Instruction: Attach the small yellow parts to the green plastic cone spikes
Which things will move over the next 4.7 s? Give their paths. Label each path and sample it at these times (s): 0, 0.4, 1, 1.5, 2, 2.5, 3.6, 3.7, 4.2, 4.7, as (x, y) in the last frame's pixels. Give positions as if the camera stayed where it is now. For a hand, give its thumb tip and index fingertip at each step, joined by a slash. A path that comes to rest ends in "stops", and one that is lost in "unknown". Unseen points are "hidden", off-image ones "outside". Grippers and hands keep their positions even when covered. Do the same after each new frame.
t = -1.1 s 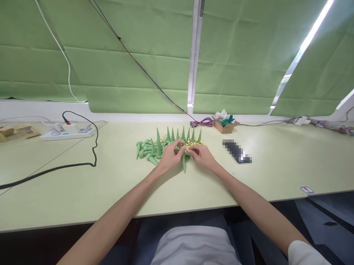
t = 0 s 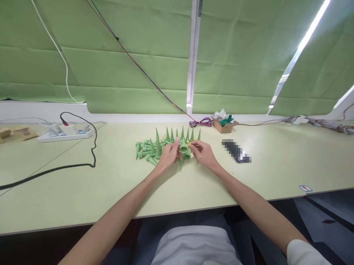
green cone spike: (183, 153) (186, 151) (186, 145) (189, 149) (188, 154) (188, 145) (187, 146) (188, 147) (189, 143) (194, 156)
left hand: (181, 138)/(181, 153) (187, 143)/(187, 151) (188, 148)/(184, 152) (185, 144)/(183, 143) (189, 147)/(183, 152) (189, 148)/(188, 144) (190, 150)/(187, 151) (190, 151)/(187, 151) (185, 142)/(185, 153) (191, 148)/(184, 156)
right hand: (189, 145)/(189, 149) (189, 145)/(189, 150) (191, 143)/(197, 155) (194, 141)/(196, 148) (192, 143)/(194, 150) (194, 142)/(195, 151) (192, 144)/(198, 154) (192, 144)/(198, 154) (194, 141)/(195, 147) (193, 142)/(196, 150)

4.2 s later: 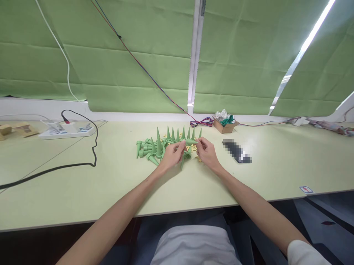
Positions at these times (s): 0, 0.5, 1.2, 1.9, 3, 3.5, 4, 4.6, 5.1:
green cone spike: (190, 142) (195, 155) (193, 142) (189, 150) (189, 144) (192, 153) (191, 146) (192, 144) (188, 143)
left hand: (186, 141)/(186, 152) (192, 148)/(185, 155) (191, 147)/(188, 150) (189, 143)/(187, 157) (190, 147)/(187, 143) (190, 145)/(188, 156) (192, 152)/(191, 147) (186, 140)/(188, 153) (192, 147)/(189, 152)
right hand: (195, 140)/(196, 147) (194, 142)/(197, 150) (199, 139)/(200, 148) (193, 143)/(194, 149) (195, 141)/(197, 150) (194, 142)/(195, 149) (195, 141)/(201, 152) (197, 139)/(199, 148) (193, 142)/(197, 150)

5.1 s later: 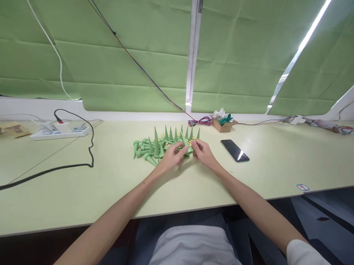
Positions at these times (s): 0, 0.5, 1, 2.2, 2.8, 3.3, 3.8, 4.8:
green cone spike: (186, 143) (186, 145) (194, 148) (188, 147) (188, 146) (188, 143) (185, 148) (187, 145)
left hand: (190, 147)/(187, 152) (188, 150)/(189, 145) (190, 145)/(189, 157) (192, 152)/(186, 151) (189, 151)/(189, 149) (184, 143)/(184, 144) (186, 142)/(188, 156) (189, 150)/(187, 147)

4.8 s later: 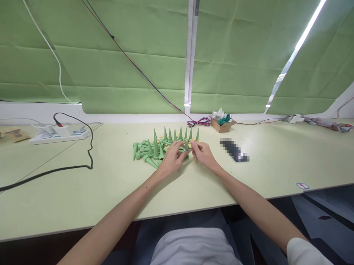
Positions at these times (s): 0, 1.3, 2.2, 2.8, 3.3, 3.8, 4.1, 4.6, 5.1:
left hand: (189, 151)/(187, 148) (191, 153)/(188, 148) (182, 139)/(186, 156) (186, 143)/(188, 156) (192, 154)/(187, 155) (192, 154)/(188, 154) (192, 152)/(189, 150) (186, 142)/(182, 150) (189, 146)/(190, 155)

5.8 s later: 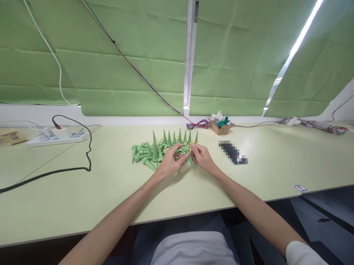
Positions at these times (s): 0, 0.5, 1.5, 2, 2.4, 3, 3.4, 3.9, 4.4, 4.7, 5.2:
left hand: (190, 155)/(187, 146) (187, 149)/(184, 149) (187, 149)/(187, 156) (191, 159)/(189, 158) (186, 157)/(191, 153) (188, 156)/(189, 156) (192, 154)/(188, 159) (190, 152)/(190, 156) (190, 153)/(189, 158) (189, 155)/(185, 161) (189, 157)/(187, 162)

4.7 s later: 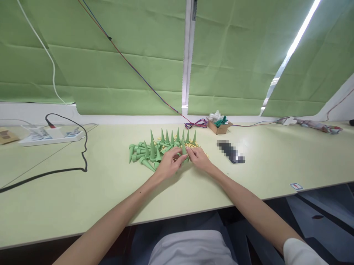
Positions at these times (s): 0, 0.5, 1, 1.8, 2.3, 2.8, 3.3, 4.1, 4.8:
left hand: (187, 154)/(183, 160) (186, 157)/(185, 161) (187, 157)/(185, 161) (191, 154)/(187, 159) (189, 154)/(187, 158) (190, 154)/(187, 158) (187, 150)/(187, 149) (184, 147)/(186, 151) (184, 148)/(186, 152)
right hand: (186, 148)/(193, 158) (185, 149)/(194, 157) (186, 148)/(194, 157) (187, 148)/(193, 157) (187, 147)/(193, 157) (187, 146)/(193, 156) (184, 152)/(192, 157) (183, 155)/(186, 162) (183, 155)/(186, 162)

